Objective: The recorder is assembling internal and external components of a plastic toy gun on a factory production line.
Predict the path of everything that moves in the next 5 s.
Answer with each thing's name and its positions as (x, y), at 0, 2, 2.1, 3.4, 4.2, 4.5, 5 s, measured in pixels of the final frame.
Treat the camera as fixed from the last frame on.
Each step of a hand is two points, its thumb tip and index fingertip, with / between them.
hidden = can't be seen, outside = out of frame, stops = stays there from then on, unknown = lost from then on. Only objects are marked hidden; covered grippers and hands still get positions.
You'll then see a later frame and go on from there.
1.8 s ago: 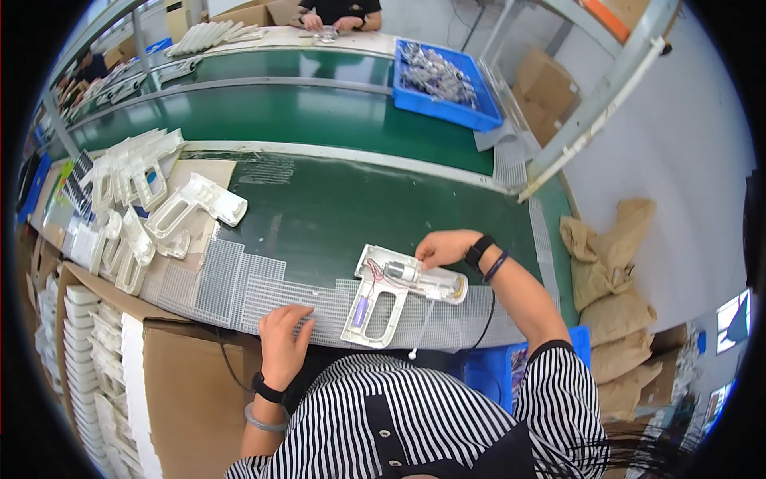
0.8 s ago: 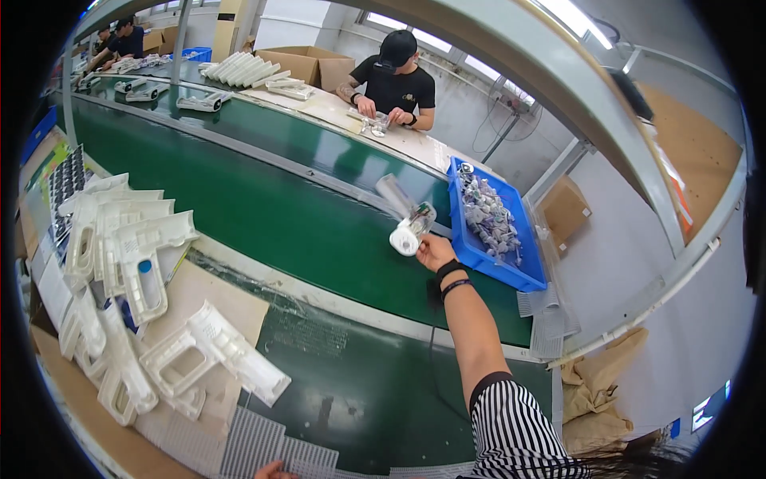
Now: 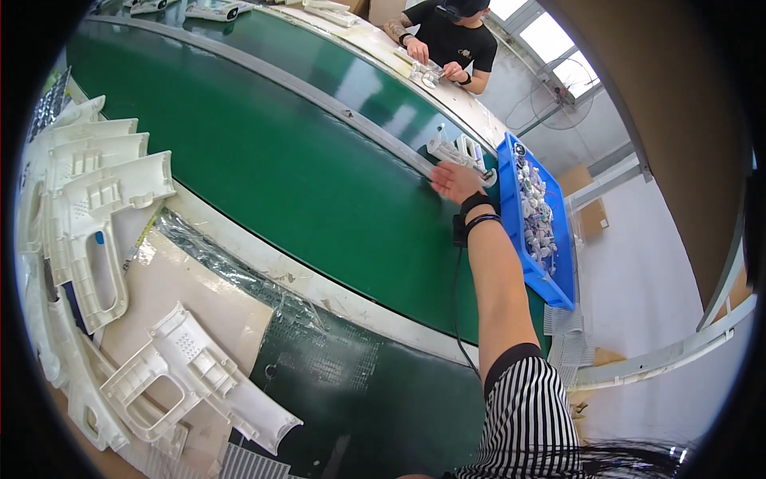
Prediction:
white toy gun half-shell: (195, 365) (443, 451) (437, 444) (454, 466) stops
wired motor and pump assembly with purple battery and tube: hidden outside outside outside (499, 456) (503, 454) (518, 472)
left hand: (288, 434)/(285, 422) outside outside outside (484, 468)/(476, 469) (491, 465)/(486, 458) (557, 456)/(544, 455)
right hand: (442, 163)/(435, 166) outside outside outside outside/(484, 470) outside/(486, 469) (510, 467)/(525, 448)

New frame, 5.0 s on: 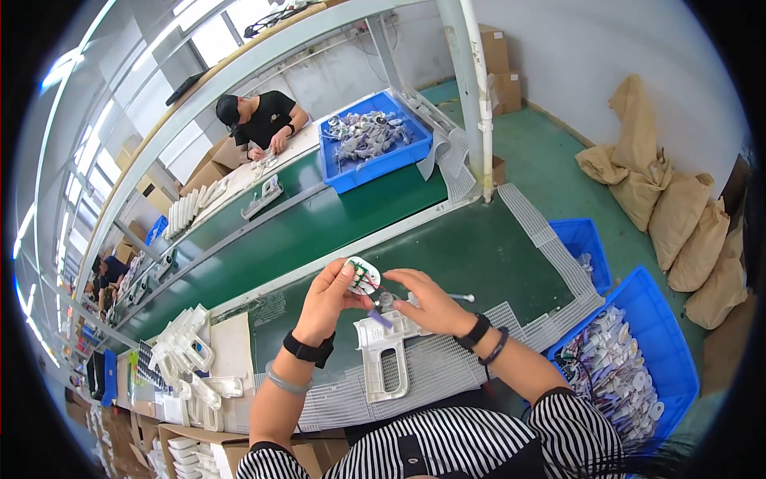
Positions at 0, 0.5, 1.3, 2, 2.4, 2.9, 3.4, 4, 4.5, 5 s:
white toy gun half-shell: (390, 333) (390, 333) (390, 333) (390, 333) (390, 333) (395, 346) stops
wired motor and pump assembly with purple battery and tube: (384, 301) (392, 288) (422, 312) (390, 321) (387, 322) (392, 332) stops
left hand: (347, 265)/(364, 271) (330, 256)/(337, 258) (379, 298)/(392, 292) (344, 333)/(355, 328) (349, 337)/(346, 336) (357, 345)/(351, 341) (361, 355)/(352, 351) (360, 346)/(346, 336) (363, 347)/(350, 331) (367, 343)/(355, 330)
right hand: (397, 301)/(391, 276) (393, 302)/(394, 281) (434, 321)/(445, 245) (396, 330)/(378, 289) (405, 325)/(394, 314) (409, 333)/(398, 321) (410, 341)/(401, 326) stops

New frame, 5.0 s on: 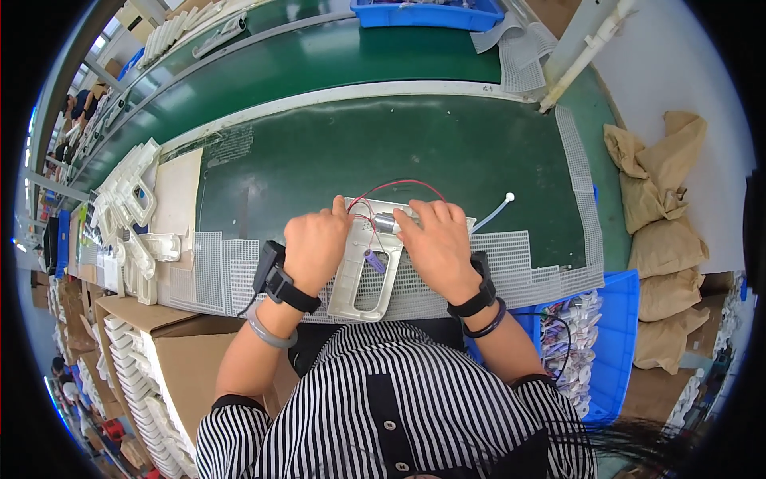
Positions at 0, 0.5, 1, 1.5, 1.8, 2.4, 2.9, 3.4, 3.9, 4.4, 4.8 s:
white toy gun half-shell: (378, 239) (384, 234) (385, 236) (384, 237) (385, 239) (385, 243) (387, 244) (384, 241) (405, 240) (428, 244) (428, 244)
wired motor and pump assembly with purple battery and tube: (385, 223) (387, 220) (387, 221) (386, 220) (387, 224) (387, 219) (393, 220) (390, 226) (407, 226) (410, 224) (390, 226)
left hand: (346, 220)/(335, 198) (353, 241)/(348, 231) (373, 253)/(363, 244) (352, 261)/(346, 244) (360, 278)/(355, 255) (369, 299)/(354, 260) (377, 310)/(355, 258) (344, 296)/(330, 248) (407, 227)/(426, 204) (416, 227)/(420, 221) (399, 303)/(417, 296)
right hand: (401, 234)/(398, 211) (403, 234)/(399, 212) (402, 233)/(401, 212) (402, 234)/(401, 211) (401, 236)/(396, 212) (378, 238)/(369, 234) (375, 239)/(370, 236) (467, 260)/(463, 244) (445, 276)/(459, 281) (437, 278)/(451, 272) (410, 328)/(421, 275)

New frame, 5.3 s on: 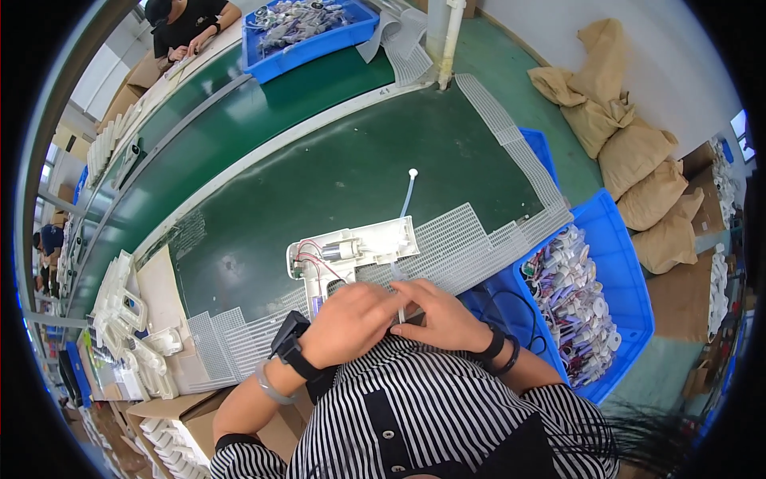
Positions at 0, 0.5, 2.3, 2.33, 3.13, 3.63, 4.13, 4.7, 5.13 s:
white toy gun half-shell: (341, 259) (341, 259) (313, 251) (313, 252) (308, 251) (310, 250) (310, 250) (313, 246) (311, 242)
left hand: (386, 321)/(402, 299) (394, 269)/(397, 259) (401, 244)/(403, 235) (401, 244)/(404, 234) (401, 245)/(405, 228) (402, 247)/(405, 229) (401, 246)/(404, 230) (402, 247)/(406, 228) (396, 244)/(401, 226)
right hand: (394, 332)/(395, 284) (405, 328)/(405, 283) (426, 248)/(424, 208) (427, 248)/(424, 207) (428, 251)/(428, 213) (430, 255)/(428, 217) (427, 251)/(426, 214) (427, 254)/(426, 214) (422, 247)/(410, 205)

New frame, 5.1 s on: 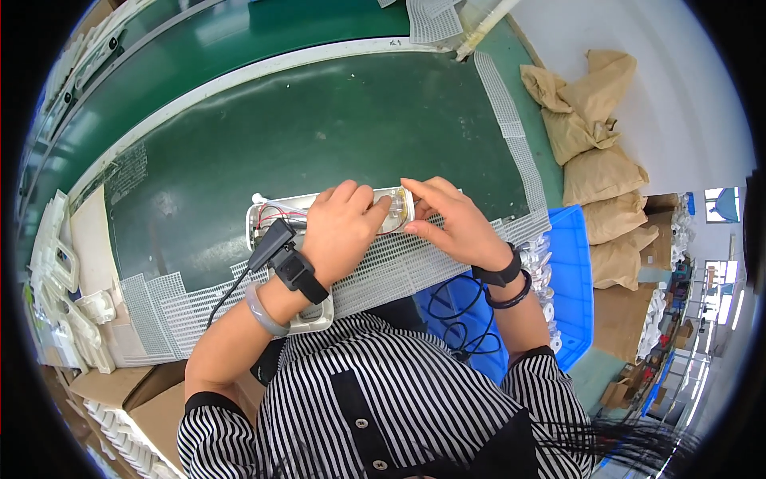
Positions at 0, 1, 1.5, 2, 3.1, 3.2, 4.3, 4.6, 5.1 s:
white toy gun half-shell: (303, 225) (300, 230) (316, 243) (316, 239) (299, 246) (299, 246) (307, 245) (318, 244) (330, 236)
wired motor and pump assembly with purple battery and tube: (303, 218) (299, 216) (313, 222) (307, 221) (302, 217) (307, 215) (307, 222) (321, 220) (308, 217)
left hand: (377, 221)/(387, 202) (369, 216)/(382, 194) (292, 244)/(295, 207) (292, 261)/(293, 235) (303, 264)/(284, 239) (311, 261)/(292, 237) (302, 193)/(313, 180) (335, 206)/(354, 193) (358, 238)/(366, 227)
right hand: (408, 230)/(403, 180) (402, 237)/(405, 188) (387, 234)/(388, 215) (386, 233)/(392, 224) (392, 231)/(385, 214) (398, 230)/(390, 214) (386, 238)/(378, 223) (381, 240)/(374, 225) (378, 239)/(372, 222)

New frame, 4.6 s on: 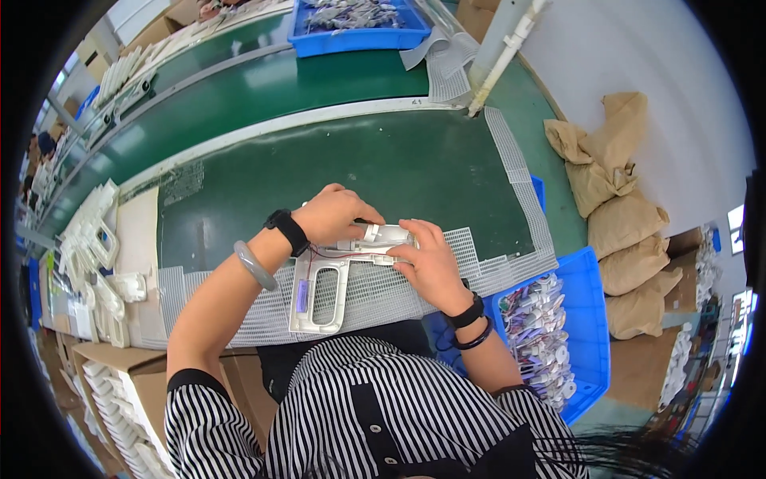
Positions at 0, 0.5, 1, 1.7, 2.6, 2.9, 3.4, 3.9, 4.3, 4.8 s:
white toy gun half-shell: (341, 253) (349, 247) (340, 249) (336, 257) (225, 103) (245, 71) (273, 37) (231, 38) stops
wired motor and pump assembly with purple battery and tube: (347, 242) (336, 235) (332, 241) (344, 239) (262, 92) (273, 61) (258, 54) (242, 47) (227, 41) (227, 41)
left hand: (360, 235)/(377, 226) (377, 262)/(384, 252) (382, 266)/(384, 257) (269, 319)/(263, 303) (206, 310)/(206, 311) (213, 310)/(202, 305) (224, 328)/(210, 318) (232, 344)/(220, 334) (227, 311)/(219, 297) (206, 305)/(196, 298)
right hand: (397, 268)/(392, 254) (395, 267)/(390, 251) (396, 268)/(393, 250) (374, 228)/(372, 221) (299, 98)/(305, 99) (283, 69)/(285, 72) (305, 38)/(304, 41) (258, 42)/(252, 45) (172, 81)/(181, 94) unknown

